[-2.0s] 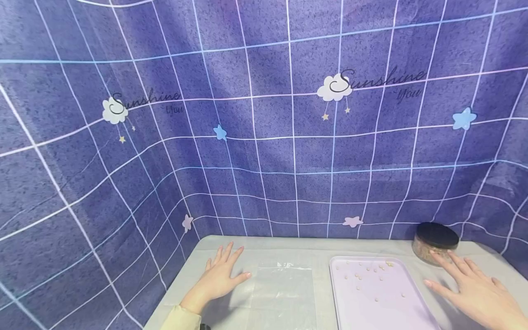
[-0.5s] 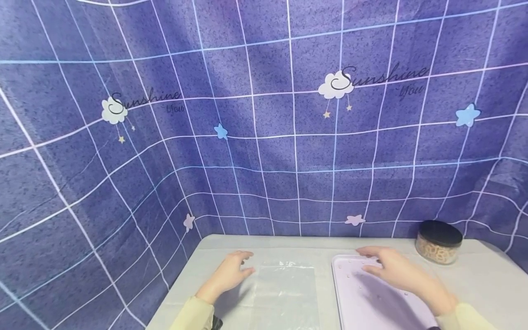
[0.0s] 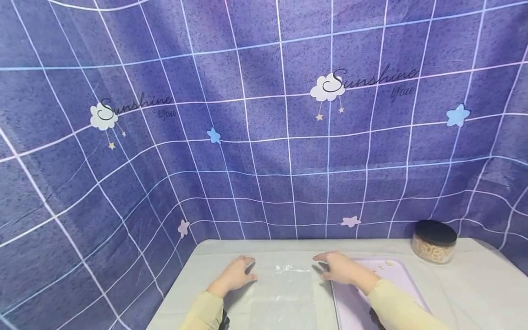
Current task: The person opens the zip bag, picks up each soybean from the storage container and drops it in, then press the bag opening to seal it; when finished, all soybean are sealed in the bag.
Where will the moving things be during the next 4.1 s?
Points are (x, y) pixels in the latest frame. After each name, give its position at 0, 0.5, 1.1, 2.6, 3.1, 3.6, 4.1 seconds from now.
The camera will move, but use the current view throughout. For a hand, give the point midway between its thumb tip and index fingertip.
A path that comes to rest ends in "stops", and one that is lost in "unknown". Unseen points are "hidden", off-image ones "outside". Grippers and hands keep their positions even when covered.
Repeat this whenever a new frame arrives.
clear plastic zip bag: (281, 298) (283, 297) (284, 296) (294, 313) (297, 316) stops
left hand: (251, 269) (253, 275) (257, 265) (283, 279) stops
right hand: (312, 268) (304, 271) (298, 263) (290, 280) (286, 284) stops

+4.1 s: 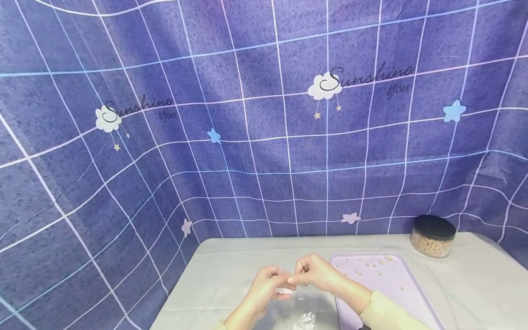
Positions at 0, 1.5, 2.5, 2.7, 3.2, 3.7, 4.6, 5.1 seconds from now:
clear plastic zip bag: (295, 312) (296, 315) (303, 302) (303, 303) (298, 309) (299, 306) (299, 308) (301, 310)
left hand: (284, 278) (285, 290) (282, 307) (283, 308) (278, 288) (285, 258) (287, 266) (283, 264)
right hand: (289, 281) (285, 286) (303, 265) (306, 266) (304, 267) (304, 267) (304, 268) (365, 260)

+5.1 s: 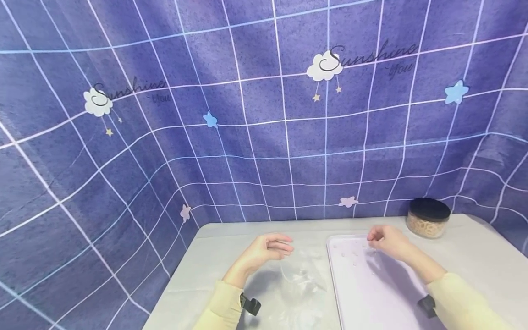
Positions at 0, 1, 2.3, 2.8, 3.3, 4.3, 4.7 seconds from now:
soybean: hidden hidden hidden (351, 260) (333, 253) hidden hidden

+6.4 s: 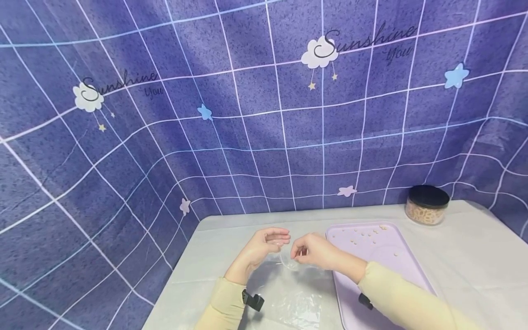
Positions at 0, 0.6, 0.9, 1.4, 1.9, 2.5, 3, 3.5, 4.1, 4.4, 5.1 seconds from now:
soybean: (352, 242) (352, 242) (352, 242) (349, 239) (336, 239) (297, 253) hidden hidden hidden hidden hidden
soybean: (356, 244) (356, 244) (356, 244) (356, 244) (356, 244) (356, 244) (355, 242) (355, 241) (346, 242) (314, 244) hidden
right hand: (290, 259) (305, 240) (334, 230) (345, 240) (331, 239) (295, 254) (321, 233) (351, 241) (341, 243) (309, 245) (298, 238)

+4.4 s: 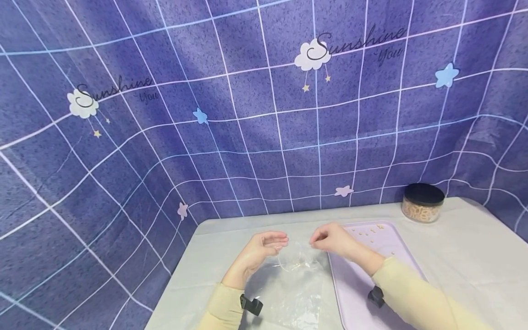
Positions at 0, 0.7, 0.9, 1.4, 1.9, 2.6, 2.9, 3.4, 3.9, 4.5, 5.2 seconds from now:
soybean: hidden hidden hidden (332, 234) (331, 237) (292, 253) (292, 256) hidden hidden hidden hidden
soybean: hidden hidden hidden hidden hidden hidden hidden hidden hidden (342, 230) (305, 237)
right hand: (307, 246) (295, 239) (315, 234) (328, 238) (326, 237) (289, 255) (289, 257) (316, 232) (334, 229) (337, 228) (300, 238)

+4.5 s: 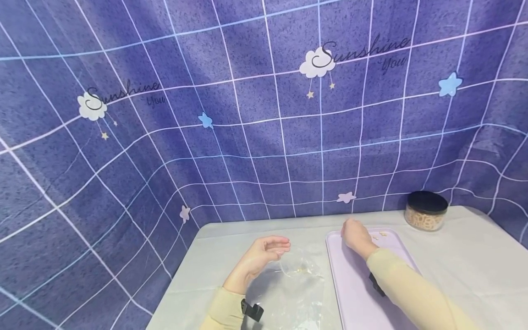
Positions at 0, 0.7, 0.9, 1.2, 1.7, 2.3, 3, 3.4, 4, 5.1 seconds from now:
soybean: (345, 236) (307, 242) (294, 254) (293, 258) hidden hidden hidden hidden hidden hidden
soybean: hidden hidden (363, 241) (363, 241) (359, 239) (355, 237) (321, 242) (295, 261) hidden hidden
right hand: (340, 234) (303, 243) (291, 255) (290, 257) (334, 227) (350, 234) (316, 242) (292, 262) (313, 244) (371, 249)

